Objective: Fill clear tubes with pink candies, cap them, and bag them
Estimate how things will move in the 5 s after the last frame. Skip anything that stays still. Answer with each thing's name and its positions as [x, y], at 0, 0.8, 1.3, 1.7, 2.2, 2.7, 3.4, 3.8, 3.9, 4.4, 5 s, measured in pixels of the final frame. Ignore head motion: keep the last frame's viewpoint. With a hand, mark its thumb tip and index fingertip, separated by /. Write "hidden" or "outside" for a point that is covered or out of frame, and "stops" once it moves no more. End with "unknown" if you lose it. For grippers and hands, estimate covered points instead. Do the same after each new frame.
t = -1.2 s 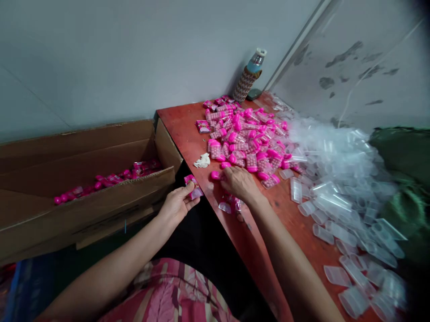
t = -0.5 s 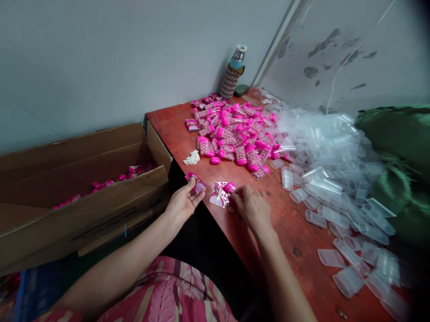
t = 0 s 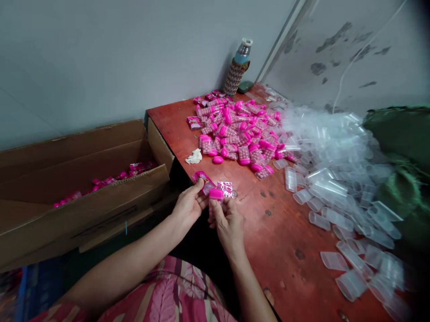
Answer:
pink-capped candy tube: [216, 200] [219, 203] [219, 197] [135, 144] hidden hidden hidden hidden hidden hidden hidden
pink printed wrapper sleeve: [204, 182] [218, 184] [217, 189] [135, 144] hidden hidden hidden hidden hidden hidden hidden
pink-capped candy tube: [265, 172] [265, 172] [265, 172] [265, 172] [265, 172] [265, 172] [268, 172] [266, 183] [265, 188] [229, 207] [230, 207]
pink printed wrapper sleeve: hidden hidden hidden hidden [225, 193] [229, 193] [230, 194] [218, 189] [219, 188] [226, 189] [231, 186]
left hand: [204, 180]/[204, 181] [223, 193]/[219, 202] [224, 199]/[223, 205] [162, 153]/[169, 148] [205, 174]/[206, 164] [223, 195]/[228, 190] [229, 195]/[229, 199] [219, 185]/[218, 188] [218, 182]/[217, 184] [226, 186]/[226, 190] [238, 195]/[235, 203]
right hand: [215, 203]/[215, 203] [219, 203]/[218, 206] [223, 204]/[227, 202] [225, 202]/[224, 205] [239, 208]/[235, 212] [243, 199]/[242, 199] [262, 171]/[268, 175] [263, 179]/[267, 181] [263, 186]/[262, 186] [230, 211]/[231, 205] [231, 210]/[230, 208]

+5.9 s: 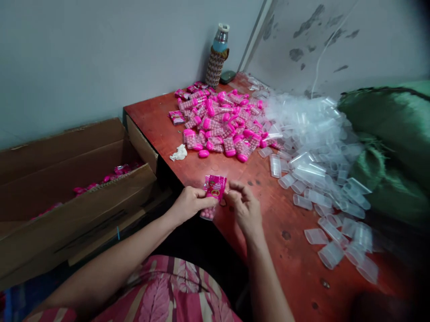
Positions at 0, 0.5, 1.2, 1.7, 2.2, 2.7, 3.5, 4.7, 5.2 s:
pink-capped candy tube: [210, 204] [203, 194] [204, 189] hidden hidden hidden hidden hidden hidden
pink printed wrapper sleeve: [214, 189] [201, 178] [201, 180] hidden hidden hidden hidden hidden hidden
pink-capped candy tube: hidden hidden hidden hidden hidden hidden [256, 199] [220, 197] [212, 194]
pink printed wrapper sleeve: hidden hidden hidden [213, 187] [220, 186] [210, 185] [198, 181] [201, 179] [203, 176]
left hand: [219, 201]/[216, 210] [208, 189]/[210, 195] [201, 185]/[202, 190] [213, 192]/[215, 182] [215, 190]/[218, 179] [211, 185]/[212, 190] [198, 181]/[200, 182] [199, 177]/[200, 176] [205, 178]/[205, 185]
right hand: [224, 193]/[225, 188] [225, 194]/[226, 189] [213, 196]/[217, 195] [234, 194]/[230, 198] [226, 183]/[230, 177] [235, 153]/[232, 153] [256, 183]/[238, 177] [221, 202]/[220, 201] [212, 198]/[211, 199]

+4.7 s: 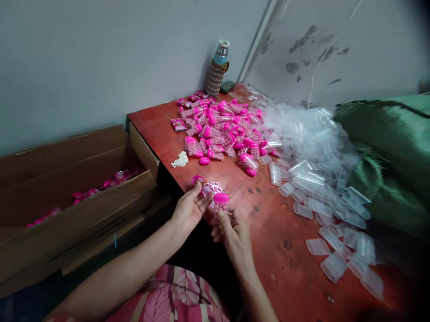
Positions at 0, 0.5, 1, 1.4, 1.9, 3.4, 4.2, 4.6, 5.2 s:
pink printed wrapper sleeve: [203, 187] [205, 184] [213, 184] [216, 189] [214, 195] hidden hidden hidden hidden
pink-capped candy tube: [248, 165] [248, 165] [248, 165] [248, 165] [248, 165] [248, 165] [248, 165] [248, 165] [242, 174]
pink printed wrapper sleeve: hidden hidden hidden hidden hidden [216, 195] [218, 191] [210, 194] [198, 183]
left hand: [201, 184]/[202, 184] [207, 186]/[207, 193] [218, 193]/[217, 198] [221, 200]/[221, 205] [218, 203]/[217, 209] [212, 195]/[216, 191] [215, 192]/[216, 185] [210, 194]/[211, 198] [198, 182]/[197, 183]
right hand: [223, 211]/[221, 210] [214, 207]/[212, 208] [217, 209]/[216, 209] [216, 212]/[217, 211] [217, 214]/[216, 211] [226, 196]/[226, 193] [227, 187]/[231, 182] [232, 183]/[232, 180] [240, 175]/[240, 177]

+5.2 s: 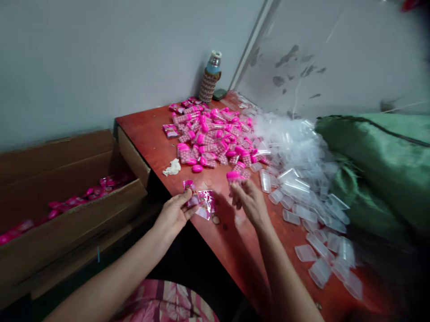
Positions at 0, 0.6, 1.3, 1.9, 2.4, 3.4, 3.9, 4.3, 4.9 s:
pink-capped candy tube: [234, 183] [207, 216] [210, 213] [213, 210] [199, 209] hidden hidden hidden hidden
pink printed wrapper sleeve: [191, 193] [200, 196] [210, 195] [214, 202] [198, 201] hidden hidden hidden hidden
left hand: [191, 192]/[190, 193] [200, 196]/[200, 204] [213, 206]/[210, 215] [217, 214]/[214, 224] [204, 215]/[204, 223] [207, 210]/[209, 200] [208, 208]/[213, 201] [206, 206]/[209, 196] [208, 204]/[213, 194]
right hand: [232, 185]/[233, 187] [207, 222]/[207, 219] [211, 221]/[210, 219] [214, 221]/[221, 216] [204, 218]/[210, 217] [227, 217]/[224, 222] [221, 205]/[221, 198] [229, 205]/[228, 200] [219, 199]/[220, 193]

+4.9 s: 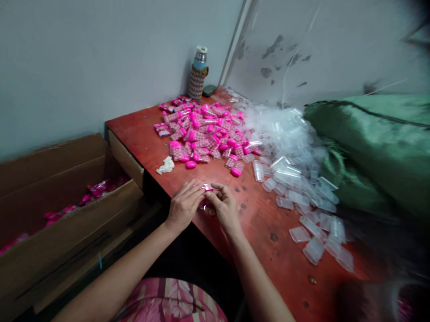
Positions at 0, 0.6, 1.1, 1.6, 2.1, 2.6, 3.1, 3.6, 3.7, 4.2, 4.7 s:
pink-capped candy tube: [237, 169] [239, 168] [235, 179] [206, 207] [207, 205] [207, 204] [205, 206] [204, 202] [206, 202] [201, 205] [175, 190]
pink printed wrapper sleeve: [206, 194] [202, 195] [191, 189] [199, 189] [201, 184] [204, 186] [207, 190] [205, 190] [204, 190] [200, 194] [170, 184]
left hand: [202, 197]/[206, 187] [202, 195]/[203, 198] [189, 186]/[189, 187] [199, 187]/[200, 191] [209, 193]/[208, 200] [210, 197]/[210, 205] [208, 200]/[207, 213] [206, 198]/[208, 209] [207, 201]/[208, 210] [203, 201]/[204, 208] [172, 191]/[180, 194]
right hand: [211, 190]/[213, 185] [243, 170]/[234, 164] [233, 183]/[231, 187] [208, 213]/[203, 215] [208, 212]/[204, 214] [210, 211]/[206, 212] [209, 210]/[204, 217] [208, 209]/[205, 210] [209, 209]/[206, 211] [209, 215]/[207, 212] [206, 209]/[207, 209]

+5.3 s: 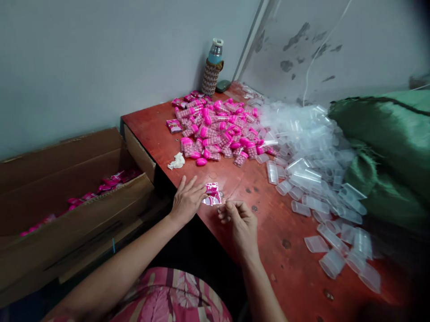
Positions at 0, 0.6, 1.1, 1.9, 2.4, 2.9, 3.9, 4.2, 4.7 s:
pink-capped candy tube: hidden hidden hidden [252, 166] [213, 205] [214, 203] stops
pink printed wrapper sleeve: [212, 193] [212, 193] [202, 186] [195, 182] [197, 185] [201, 184] [209, 182] [211, 186] [211, 192]
left hand: [207, 195]/[211, 188] [213, 192]/[215, 193] [203, 185]/[202, 189] [194, 180]/[194, 184] [195, 183]/[197, 184] [199, 182]/[199, 184] [212, 191]/[211, 200] [217, 198]/[216, 205] [217, 203]/[218, 209]
right hand: [230, 204]/[226, 206] [222, 190]/[229, 182] [232, 180]/[235, 174] [250, 169]/[251, 170] [214, 212]/[208, 215] [216, 211]/[210, 213] [212, 209]/[208, 209] [213, 208]/[209, 210] [217, 208]/[217, 208]

